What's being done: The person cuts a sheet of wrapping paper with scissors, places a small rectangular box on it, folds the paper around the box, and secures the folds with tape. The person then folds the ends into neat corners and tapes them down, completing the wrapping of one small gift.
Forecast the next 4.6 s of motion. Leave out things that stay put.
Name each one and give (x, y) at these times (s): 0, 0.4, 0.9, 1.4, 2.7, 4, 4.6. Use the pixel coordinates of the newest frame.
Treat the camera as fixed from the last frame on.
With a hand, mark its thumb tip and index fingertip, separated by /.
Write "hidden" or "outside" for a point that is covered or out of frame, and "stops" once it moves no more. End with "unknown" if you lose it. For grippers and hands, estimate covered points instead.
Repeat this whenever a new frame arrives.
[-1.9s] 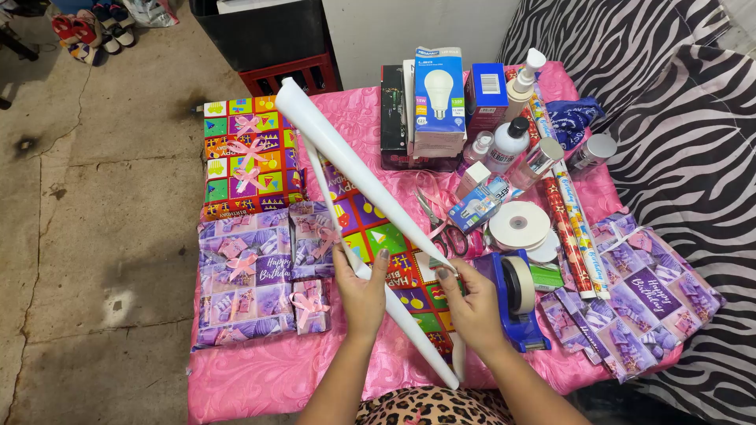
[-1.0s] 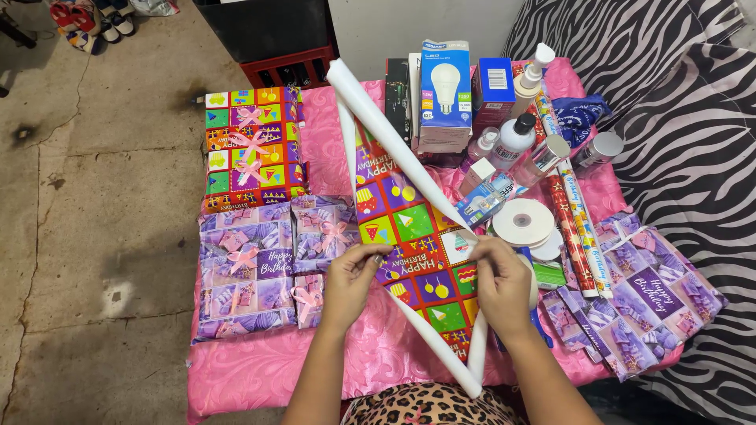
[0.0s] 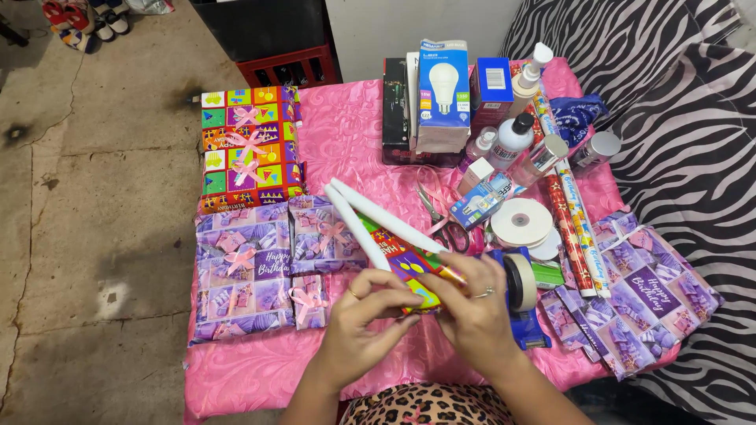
colorful birthday wrapping paper sheet with white back: (396, 250) (424, 318) (412, 319) (421, 309) (399, 318) (452, 317) (462, 303)
left hand: (416, 320)/(418, 296) (387, 320)/(384, 285) (385, 317)/(371, 273) (383, 347)/(402, 325) (379, 319)/(369, 287) (383, 410)/(397, 392) (415, 347)/(383, 306)
right hand: (439, 305)/(430, 279) (472, 322)/(466, 305) (435, 290)/(436, 270) (483, 310)/(488, 300) (428, 338)/(432, 331) (493, 261)/(480, 255) (507, 293)/(502, 288)

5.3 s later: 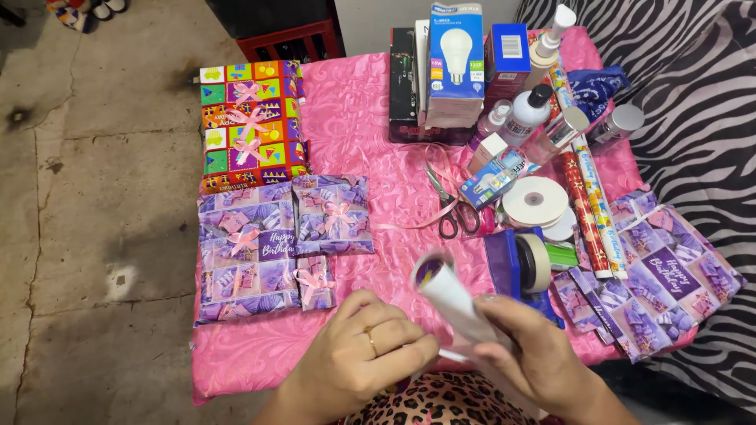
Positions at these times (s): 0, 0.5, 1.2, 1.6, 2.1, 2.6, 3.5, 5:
colorful birthday wrapping paper sheet with white back: (463, 319) (438, 325) (432, 346) (423, 343) (426, 342) (402, 335) (393, 316) (419, 323)
left hand: (413, 367)/(429, 344) (408, 362)/(415, 343) (411, 359)/(414, 329) (425, 361)/(425, 343) (424, 355)/(423, 340) (310, 310)/(314, 300) (277, 318)/(283, 310) (457, 351)/(463, 326)
right hand: (477, 347)/(485, 302) (448, 355)/(434, 321) (449, 367)/(449, 319) (446, 350)/(444, 341) (447, 343)/(445, 335) (507, 348)/(503, 328) (509, 296)/(503, 280) (486, 350)/(480, 328)

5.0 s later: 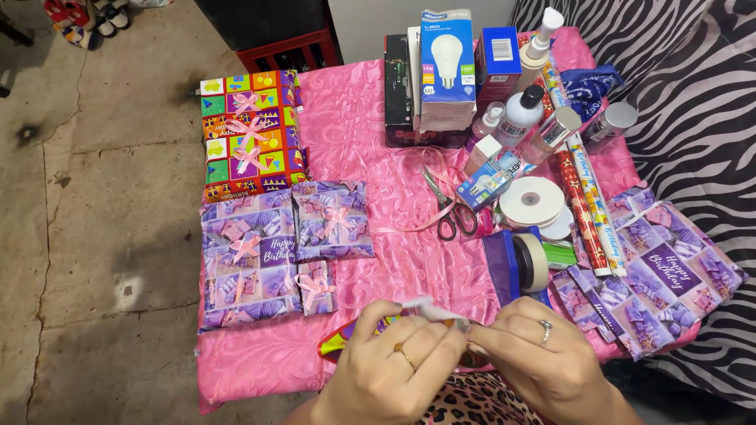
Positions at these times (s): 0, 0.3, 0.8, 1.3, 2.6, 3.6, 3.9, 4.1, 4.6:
colorful birthday wrapping paper sheet with white back: (413, 325) (450, 344) (466, 334) (422, 257) (347, 279) (352, 248) (390, 271) (396, 277) (388, 283)
black-handled scissors: (449, 209) (449, 209) (449, 209) hidden (446, 211) (495, 238) (454, 226) (485, 214) (508, 266)
left hand: (450, 351)/(456, 326) (385, 347)/(385, 333) (388, 357)/(413, 355) (354, 275)/(362, 243) (333, 245)/(331, 247) (317, 238)/(317, 219) (358, 270)/(352, 245) (353, 295)/(362, 250) (346, 295)/(364, 261)
right hand: (482, 349)/(474, 327) (525, 349)/(514, 324) (547, 312)/(545, 298) (441, 364)/(486, 294) (463, 225)/(465, 219) (474, 265)/(468, 255) (431, 265)/(417, 244) (447, 243)/(438, 235) (459, 311)/(462, 300)

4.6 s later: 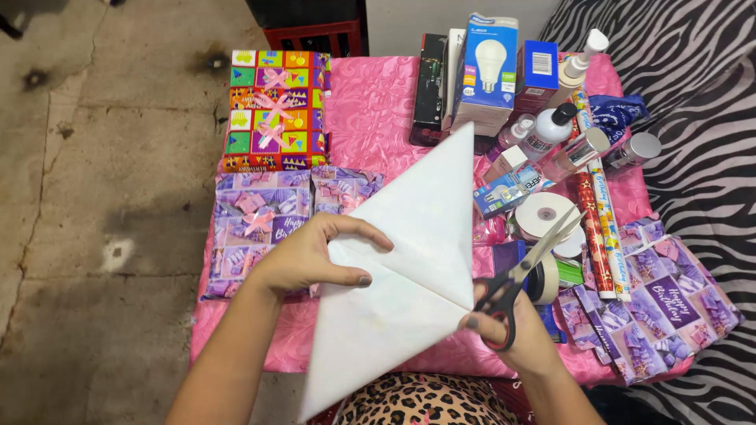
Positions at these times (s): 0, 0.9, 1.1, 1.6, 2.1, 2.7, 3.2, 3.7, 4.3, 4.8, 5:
colorful birthday wrapping paper sheet with white back: (402, 277) (349, 305) (346, 305) (346, 310) (348, 314) (353, 322) (362, 327) (377, 335) (377, 342) (382, 309) (388, 308)
black-handled scissors: (517, 277) (485, 373) (482, 369) (485, 370) (475, 364) (472, 364) (474, 363) (474, 362) (474, 364) (468, 345) (464, 340)
left hand: (362, 283)/(383, 252) (347, 286)/(394, 246) (347, 287)/(396, 247) (349, 294)/(402, 253) (350, 291)/(403, 254) (351, 303)/(403, 264) (363, 310)/(414, 270) (377, 324)/(433, 283) (387, 330)/(443, 293) (384, 292)/(424, 262) (395, 296)/(437, 265)
right hand: (467, 315)/(468, 305) (492, 422)/(482, 387) (500, 416)/(480, 363) (500, 415)/(481, 367) (487, 409)/(494, 398) (480, 412)/(482, 402) (486, 410)/(491, 400) (482, 411)/(472, 393) (484, 412)/(478, 394) (478, 392)/(498, 389) (471, 386)/(483, 381)

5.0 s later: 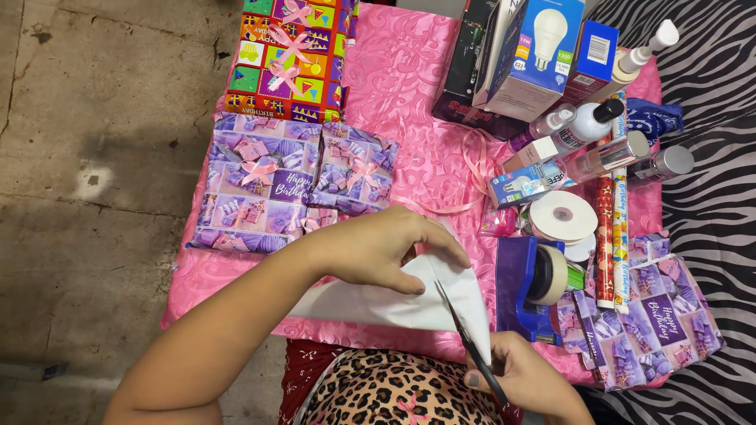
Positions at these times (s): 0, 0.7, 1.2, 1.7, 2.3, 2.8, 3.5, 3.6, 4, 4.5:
colorful birthday wrapping paper sheet with white back: (408, 302) (418, 259) (426, 257) (436, 223) (421, 219) (430, 232) (435, 235) (435, 235) (435, 235) (319, 190)
black-handled scissors: (465, 338) (483, 293) (542, 304) (555, 323) (606, 342) (592, 348) (570, 323) (573, 324) (580, 317) (604, 319)
left hand: (417, 291)/(468, 264) (432, 244)/(480, 228) (437, 244)/(481, 223) (442, 213)/(475, 200) (447, 211)/(478, 198) (451, 230)/(500, 207) (456, 235)/(504, 209) (456, 233)/(504, 210) (455, 236)/(504, 211) (447, 172)/(479, 157)
right hand: (464, 383)/(476, 378) (455, 323)/(471, 333) (449, 313)/(467, 322) (458, 330)/(476, 336) (509, 356)/(499, 353) (497, 349)/(490, 345) (466, 321)/(474, 330) (467, 321)/(475, 331) (467, 320)/(479, 331) (486, 328)/(500, 341)

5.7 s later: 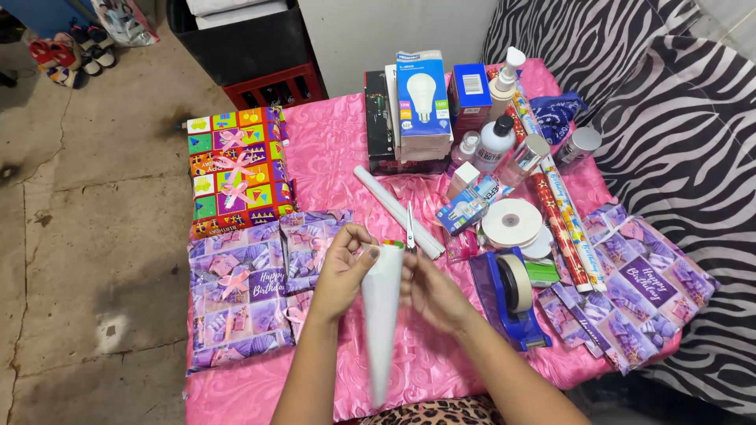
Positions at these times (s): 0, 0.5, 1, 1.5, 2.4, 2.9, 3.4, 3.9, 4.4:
colorful birthday wrapping paper sheet with white back: (382, 309) (374, 303) (395, 280) (395, 277) (394, 280) (394, 280) (394, 280) (394, 274) (392, 266)
small blue light bulb box: (462, 211) (462, 211) (462, 211) (462, 211) (431, 229) (401, 283) (396, 279) (400, 282) (402, 281)
left hand: (377, 251)/(370, 240) (361, 269)/(338, 246) (380, 268)/(351, 235) (395, 293)/(399, 259) (414, 295)/(399, 257) (393, 295)/(394, 253) (398, 305)/(393, 261) (388, 306)/(403, 273) (404, 337)/(419, 300)
right hand: (410, 261)/(391, 260) (387, 279)/(374, 272) (418, 258)/(433, 245) (417, 256)/(437, 241) (453, 230)/(436, 214) (435, 280)/(427, 246) (428, 292)/(437, 279) (437, 296)/(442, 284) (446, 293)/(441, 283)

